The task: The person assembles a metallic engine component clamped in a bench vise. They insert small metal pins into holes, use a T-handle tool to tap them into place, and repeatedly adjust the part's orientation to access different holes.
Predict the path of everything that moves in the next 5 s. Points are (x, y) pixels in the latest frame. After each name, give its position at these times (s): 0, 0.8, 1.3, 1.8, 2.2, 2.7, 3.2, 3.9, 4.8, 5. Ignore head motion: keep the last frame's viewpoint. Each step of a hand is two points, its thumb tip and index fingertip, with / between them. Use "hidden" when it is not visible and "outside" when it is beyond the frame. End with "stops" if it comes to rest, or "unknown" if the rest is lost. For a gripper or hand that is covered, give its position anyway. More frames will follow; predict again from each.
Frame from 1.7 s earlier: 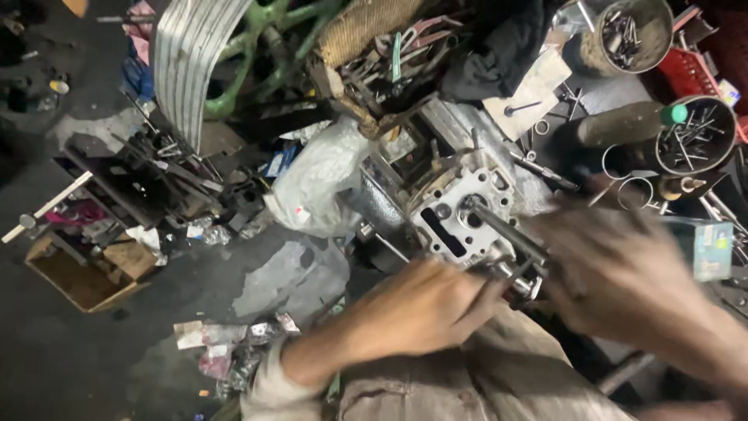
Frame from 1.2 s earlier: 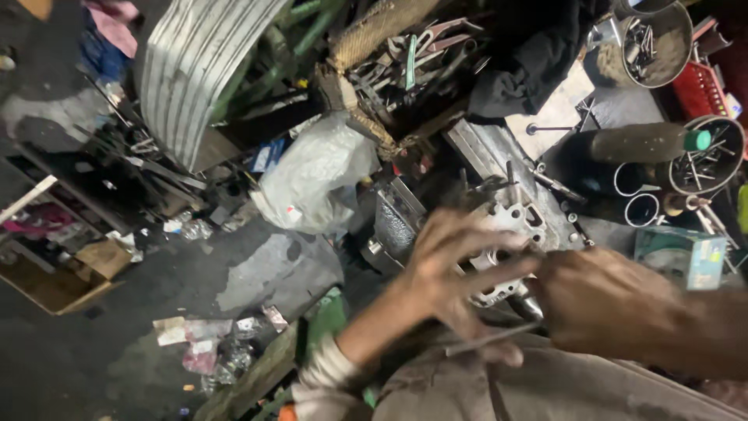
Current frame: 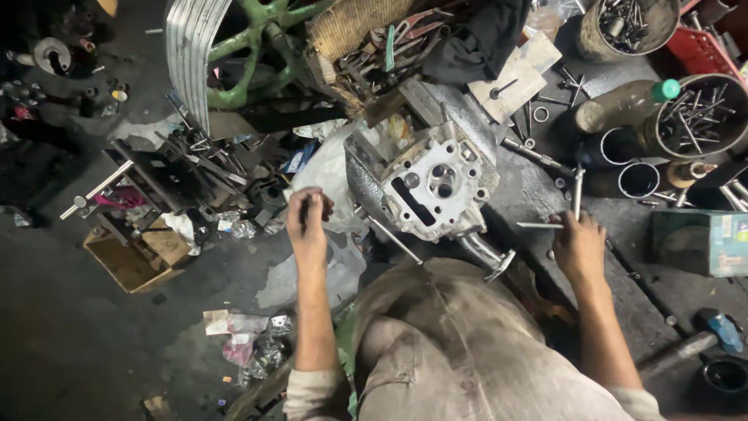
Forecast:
steel T-handle tool: (577, 196) (564, 180) stops
small engine valve: (504, 88) (515, 92) (589, 127) (482, 149) (454, 151) (451, 162) (448, 163) (448, 163) (457, 165) (467, 197)
left hand: (320, 195)/(321, 192) (417, 143)/(427, 132) (448, 170)/(425, 146) (396, 95)/(384, 90) (438, 71)/(391, 82) (449, 77)/(408, 89) (451, 82)/(407, 88) (449, 82)/(409, 87) (453, 80)/(413, 101) (457, 80)/(415, 94)
right hand: (558, 234)/(559, 217) (507, 80)/(514, 71) (569, 128)/(598, 112) (469, 142)/(498, 135) (454, 144)/(472, 153) (466, 178)/(457, 161) (486, 197)/(474, 164) (480, 201)/(461, 164) (473, 182)/(467, 158) (465, 177)/(453, 148)

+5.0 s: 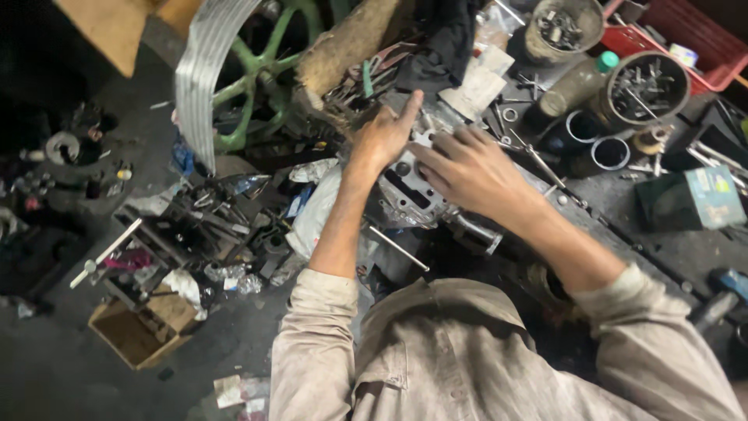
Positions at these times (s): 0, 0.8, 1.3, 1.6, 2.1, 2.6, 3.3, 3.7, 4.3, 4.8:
small engine valve: (432, 192) (474, 270) (495, 309) (523, 309) (486, 292) (470, 301) (466, 297) (473, 296) (501, 316) (474, 311)
brown oil bottle with nozzle: (650, 140) (650, 140) (650, 140) (650, 140) (722, 185) (532, 175) (528, 176) outside (648, 216) (648, 216)
left hand: (415, 94)/(385, 114) (343, 306)/(330, 295) (472, 313)/(476, 304) (509, 311)/(510, 308) (480, 299)/(483, 284) (463, 309)/(466, 296) (459, 305)/(465, 294) (470, 304)/(474, 291) (500, 322)/(508, 313) (475, 316)/(485, 306)
right hand: (428, 174)/(412, 149) (504, 359)/(508, 357) (507, 335)/(495, 317) (654, 213)/(715, 192) (685, 181)/outside (531, 177)/(505, 198) (533, 182)/(514, 194) (730, 154)/outside (657, 213)/(706, 211) (472, 249)/(460, 216)

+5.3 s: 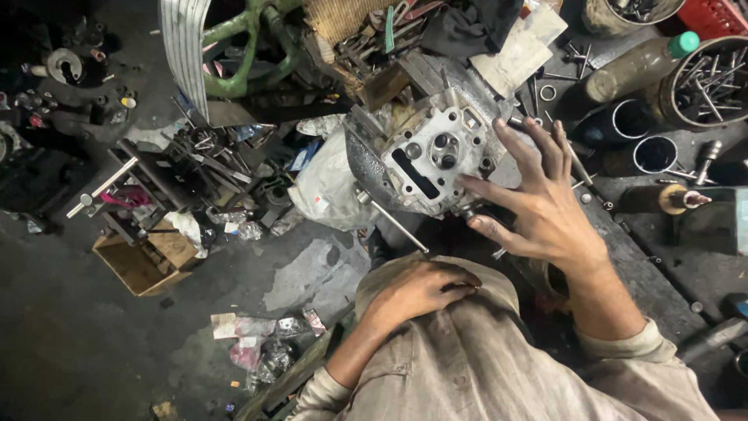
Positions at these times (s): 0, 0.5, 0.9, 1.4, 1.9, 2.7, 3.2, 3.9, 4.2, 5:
small engine valve: (469, 288) (470, 288) (468, 284) (465, 283) (447, 283) (512, 237) (526, 223) (513, 219) (520, 229) (542, 226)
left hand: (470, 294)/(476, 284) (471, 294)/(474, 282) (468, 293)/(474, 281) (462, 293)/(469, 282) (439, 287)/(454, 275) (516, 235)/(504, 237) (512, 226)/(498, 234) (529, 232)/(505, 225) (525, 234)/(509, 229) (542, 226)/(530, 225)
right hand: (470, 223)/(464, 186) (472, 223)/(463, 189) (471, 230)/(460, 196) (474, 223)/(460, 194) (487, 232)/(467, 186) (614, 237)/(530, 185) (508, 218)/(535, 166) (516, 224)/(527, 213) (535, 275)/(569, 221) (564, 249)/(568, 208)

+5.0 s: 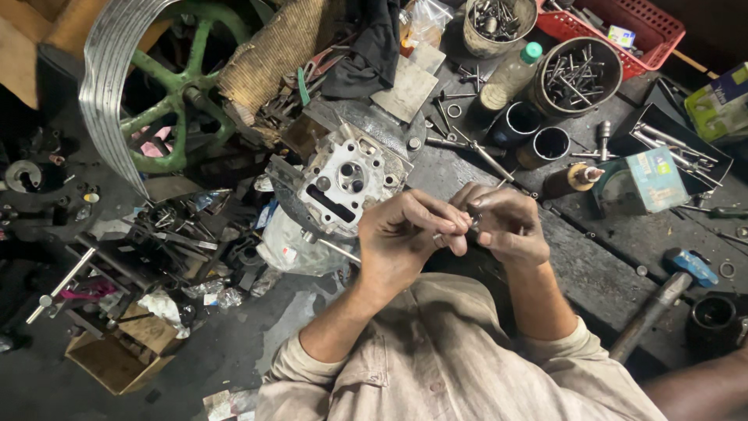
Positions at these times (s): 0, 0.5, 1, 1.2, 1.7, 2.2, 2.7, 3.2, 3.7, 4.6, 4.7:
small engine valve: (458, 228) (454, 216) (452, 215) (456, 213) (453, 214) (454, 214) (452, 213) (455, 217) (303, 268) (372, 290) (380, 280)
left hand: (454, 228)/(442, 229) (460, 225)/(435, 216) (464, 224)/(434, 214) (460, 220)/(440, 213) (457, 213)/(451, 216) (463, 221)/(440, 208) (463, 223)/(439, 205) (448, 211)/(442, 214) (300, 283)/(278, 283) (380, 330)/(382, 332) (387, 321)/(386, 327)
right hand: (488, 244)/(476, 207) (482, 240)/(478, 203) (475, 240)/(476, 202) (473, 238)/(478, 198) (472, 241)/(476, 206) (476, 238)/(483, 206) (475, 236)/(484, 205) (469, 233)/(470, 203) (420, 226)/(397, 203) (394, 296)/(407, 277) (391, 290)/(403, 270)

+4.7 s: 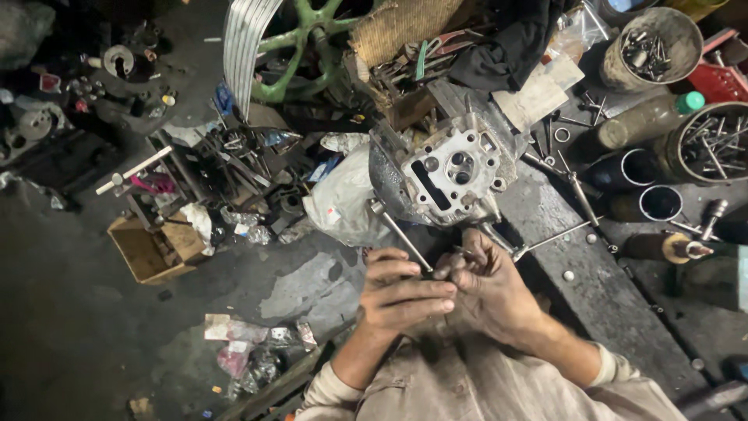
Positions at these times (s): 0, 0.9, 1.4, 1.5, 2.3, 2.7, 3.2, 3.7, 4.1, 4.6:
small engine valve: (450, 262) (455, 163) (443, 155) (443, 159) (453, 157) stops
left hand: (451, 302)/(451, 307) (420, 226)/(416, 223) (467, 91)/(439, 123) (463, 90)/(437, 130) (468, 88)/(420, 95) (468, 88)/(420, 94) (467, 87)/(421, 95) (467, 87)/(424, 97) (465, 87)/(422, 97) (468, 87)/(418, 100)
right hand: (463, 274)/(475, 260) (470, 166)/(485, 170) (471, 184)/(464, 162) (471, 180)/(462, 160) (474, 182)/(466, 163) (474, 178)/(466, 162) (469, 181)/(468, 165) (467, 180)/(466, 162) (465, 177)/(461, 159) (458, 168)/(456, 135)

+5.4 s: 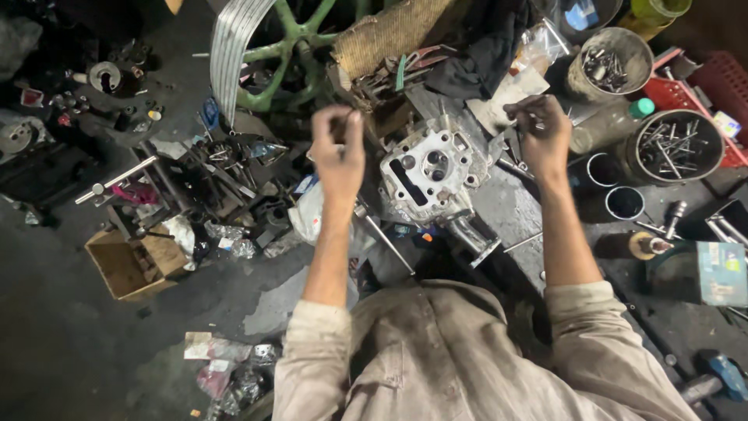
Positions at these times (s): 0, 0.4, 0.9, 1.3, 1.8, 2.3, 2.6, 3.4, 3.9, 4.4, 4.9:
steel T-handle tool: (545, 223) (545, 223) (545, 223) (545, 223) (559, 206) (548, 212) (565, 208) (462, 204) (448, 184) (446, 189) (439, 168)
left hand: (355, 117)/(347, 116) (305, 235)/(299, 232) (367, 312)/(359, 319) (362, 298)/(356, 304) (350, 294)/(345, 293) (324, 255)/(323, 251) (290, 222)/(291, 215) (386, 192)/(369, 157) (383, 190)/(369, 156) (389, 195)/(376, 163) (368, 184)/(368, 166)
right hand: (519, 114)/(519, 107) (518, 115)/(531, 95) (530, 149)/(549, 136) (533, 159)/(547, 145) (556, 208)/(570, 201) (545, 218)/(557, 203) (558, 226)/(564, 211) (460, 216)/(456, 190) (493, 217)/(438, 197) (459, 208)/(451, 202) (503, 174)/(471, 173)

